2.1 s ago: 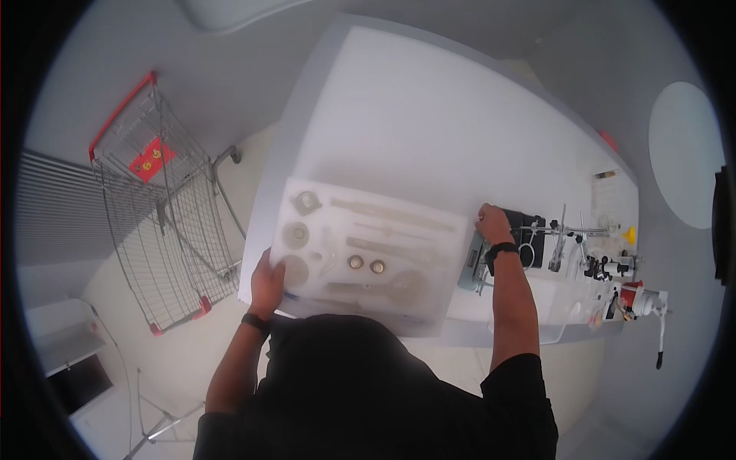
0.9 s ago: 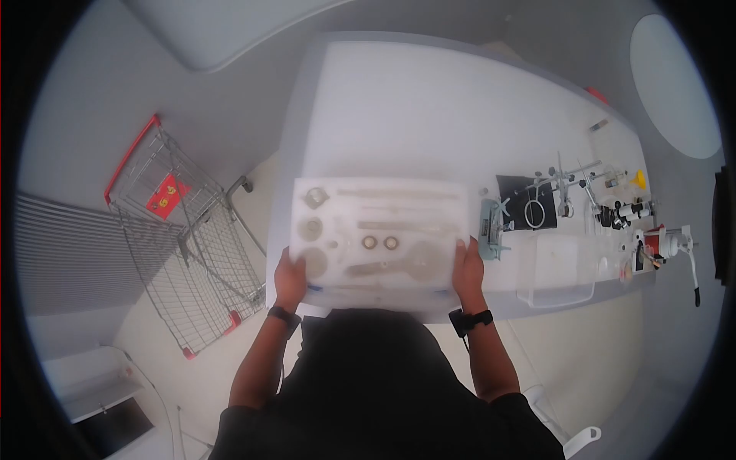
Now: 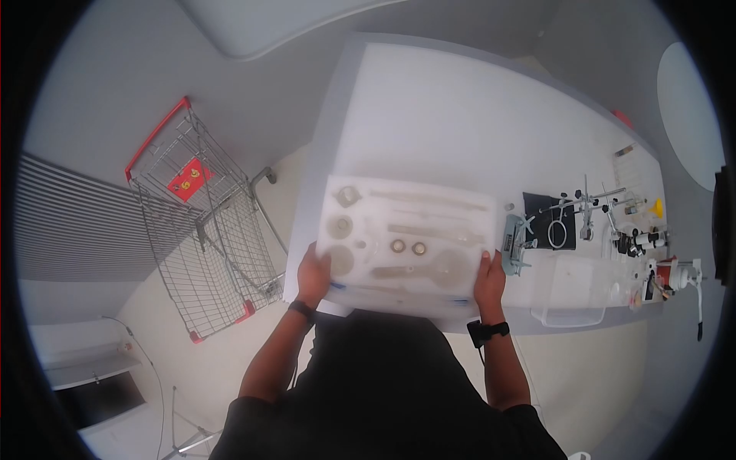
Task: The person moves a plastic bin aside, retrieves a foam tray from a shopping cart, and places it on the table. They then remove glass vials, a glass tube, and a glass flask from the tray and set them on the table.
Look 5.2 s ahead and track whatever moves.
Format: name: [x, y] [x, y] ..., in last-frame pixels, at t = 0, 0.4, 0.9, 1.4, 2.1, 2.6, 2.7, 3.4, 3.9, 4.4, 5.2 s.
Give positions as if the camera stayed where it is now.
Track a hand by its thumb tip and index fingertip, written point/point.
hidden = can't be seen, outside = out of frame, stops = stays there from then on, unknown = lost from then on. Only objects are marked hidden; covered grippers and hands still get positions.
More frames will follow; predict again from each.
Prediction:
amber glass vial: [419, 247] [419, 247] [419, 247] [419, 247] [419, 247] [418, 249] [418, 249] [434, 156] [390, 139] stops
right hand: [487, 254]/[490, 250] [487, 254]/[490, 249] [488, 253]/[493, 248] [488, 253]/[491, 248] [450, 257]/[461, 236] [422, 252]/[424, 248] [421, 252]/[423, 249] [433, 153]/[437, 146] [387, 133]/[392, 130] [396, 136]/[394, 123] [386, 251]/[388, 238]

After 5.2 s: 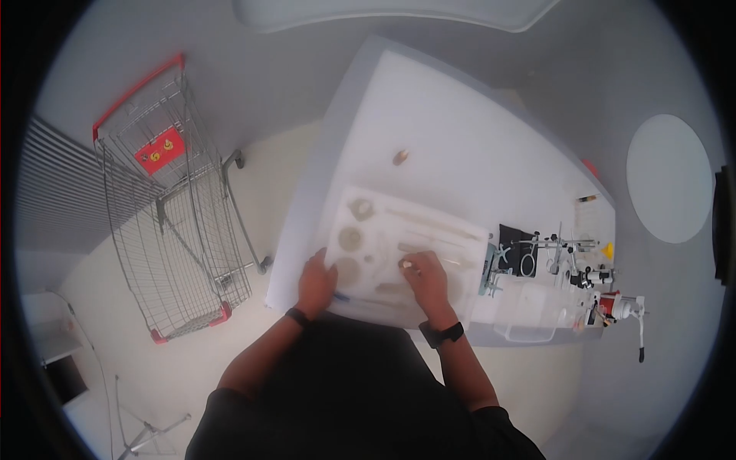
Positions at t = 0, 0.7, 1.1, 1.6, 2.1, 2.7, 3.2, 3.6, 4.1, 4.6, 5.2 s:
amber glass vial: [405, 264] [432, 213] [398, 169] [396, 168] [414, 165] [408, 159] stops
left hand: [333, 267]/[325, 249] [335, 268]/[323, 244] [334, 264]/[323, 240] [336, 261]/[326, 234] [337, 259]/[327, 232] [338, 256]/[330, 229] stops
right hand: [403, 271]/[407, 259] [433, 216]/[441, 208] [402, 168]/[406, 165] [393, 166]/[393, 157] [410, 165]/[423, 163] [406, 156]/[409, 142] [387, 147]/[395, 146] [397, 152]/[400, 140] [401, 154]/[412, 155] [398, 155]/[406, 152] [460, 206]/[464, 203]

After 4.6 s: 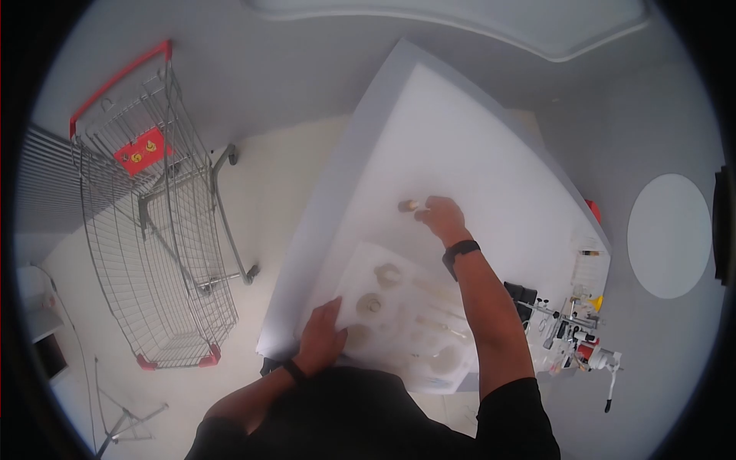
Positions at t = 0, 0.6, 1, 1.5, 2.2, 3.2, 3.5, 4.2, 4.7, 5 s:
translucent plastic sheet: hidden hidden hidden hidden hidden [406, 404] [406, 414] [399, 401] [418, 413] [424, 411]
left hand: [344, 332]/[338, 299] [346, 332]/[339, 302] [347, 332]/[342, 305] [347, 333]/[340, 313] [341, 374]/[344, 355] [339, 386]/[348, 367] [384, 416]/[402, 389] [377, 390]/[375, 384] [394, 413]/[383, 405] [380, 401]/[376, 403]
right hand: [419, 216]/[428, 211] [479, 297]/[483, 291] [474, 356]/[481, 350] [474, 359]/[484, 351] [473, 365]/[491, 357] [405, 406]/[407, 396] [408, 407]/[409, 395] [413, 409]/[417, 398] [434, 417]/[438, 411] [461, 409]/[461, 403]

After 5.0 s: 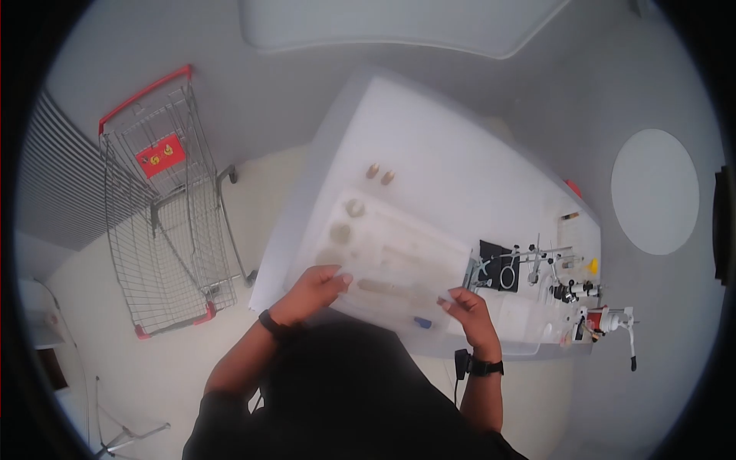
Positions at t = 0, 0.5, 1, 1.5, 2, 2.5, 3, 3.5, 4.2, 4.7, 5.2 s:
translucent plastic sheet: [394, 297] [404, 282] [402, 275] [428, 233] [439, 168] [431, 159] [421, 156] stops
left hand: [348, 278]/[348, 292] [362, 290]/[360, 294] [370, 254]/[378, 256] [391, 223]/[389, 220] [413, 148]/[404, 148] [415, 143]/[405, 139] [397, 132]/[389, 126] [314, 208]/[314, 201] [321, 260]/[316, 240] [320, 263]/[315, 242] [319, 272]/[311, 249]
right hand: [439, 308]/[439, 303] [464, 264]/[458, 246] [434, 286]/[428, 283] [476, 238]/[472, 238] [476, 182]/[472, 182] [459, 170]/[457, 171] [463, 178]/[460, 179] [470, 253]/[469, 250] [452, 289]/[463, 278] stops

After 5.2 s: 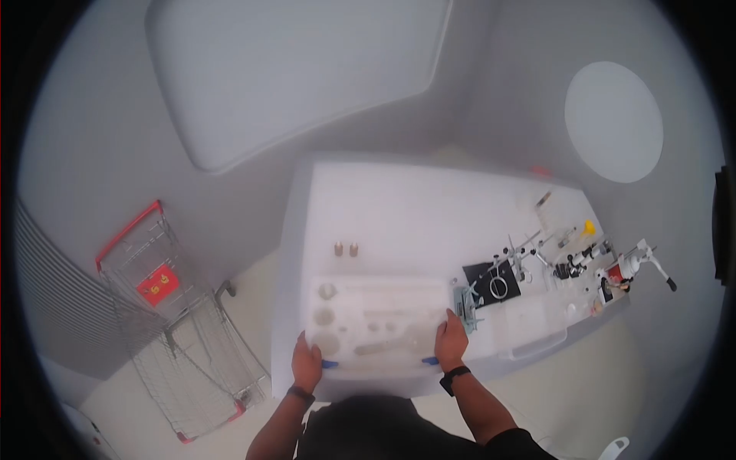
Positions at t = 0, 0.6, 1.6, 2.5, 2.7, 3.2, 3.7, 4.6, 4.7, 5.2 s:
white foam tray: [381, 321] [390, 319] [408, 315] stops
glass tube with blue bulb: [374, 366] [374, 366] [374, 366] [370, 362] [372, 361] [378, 361] [388, 363] [404, 318] [414, 321] [458, 297]
left hand: [316, 347]/[304, 331] [314, 344]/[307, 335] [326, 362]/[314, 364] [330, 361]/[319, 362] [331, 362]/[326, 365] [337, 364]/[331, 360] [356, 376]/[353, 375] [383, 361]/[386, 361] [395, 358]/[399, 357] [354, 346]/[345, 331]

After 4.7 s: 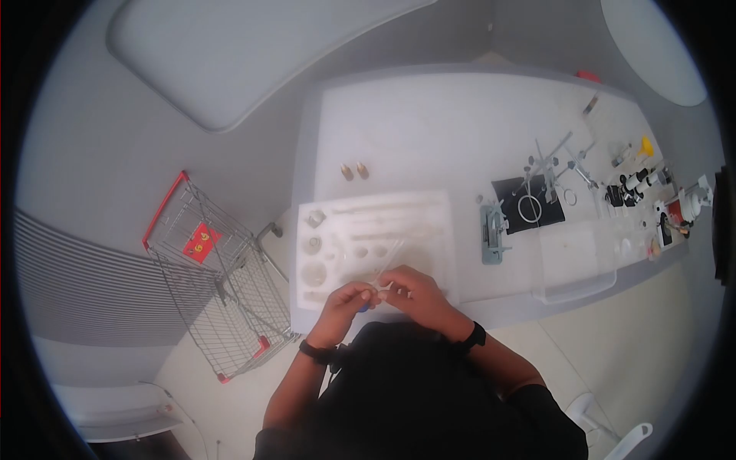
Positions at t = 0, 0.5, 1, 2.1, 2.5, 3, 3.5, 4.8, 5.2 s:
glass tube with blue bulb: [397, 251] [454, 221] [479, 230] [459, 237] stops
left hand: [367, 295]/[375, 293] [335, 279]/[327, 263] [305, 280]/[294, 273] [297, 281]/[297, 282] stops
right hand: [385, 293]/[381, 283] [432, 263]/[430, 260] [473, 272]/[476, 274] [457, 272]/[465, 273] [456, 276]/[466, 275] [461, 282]/[471, 279] [466, 282]/[476, 278] [413, 300]/[417, 302] [412, 297]/[413, 300]

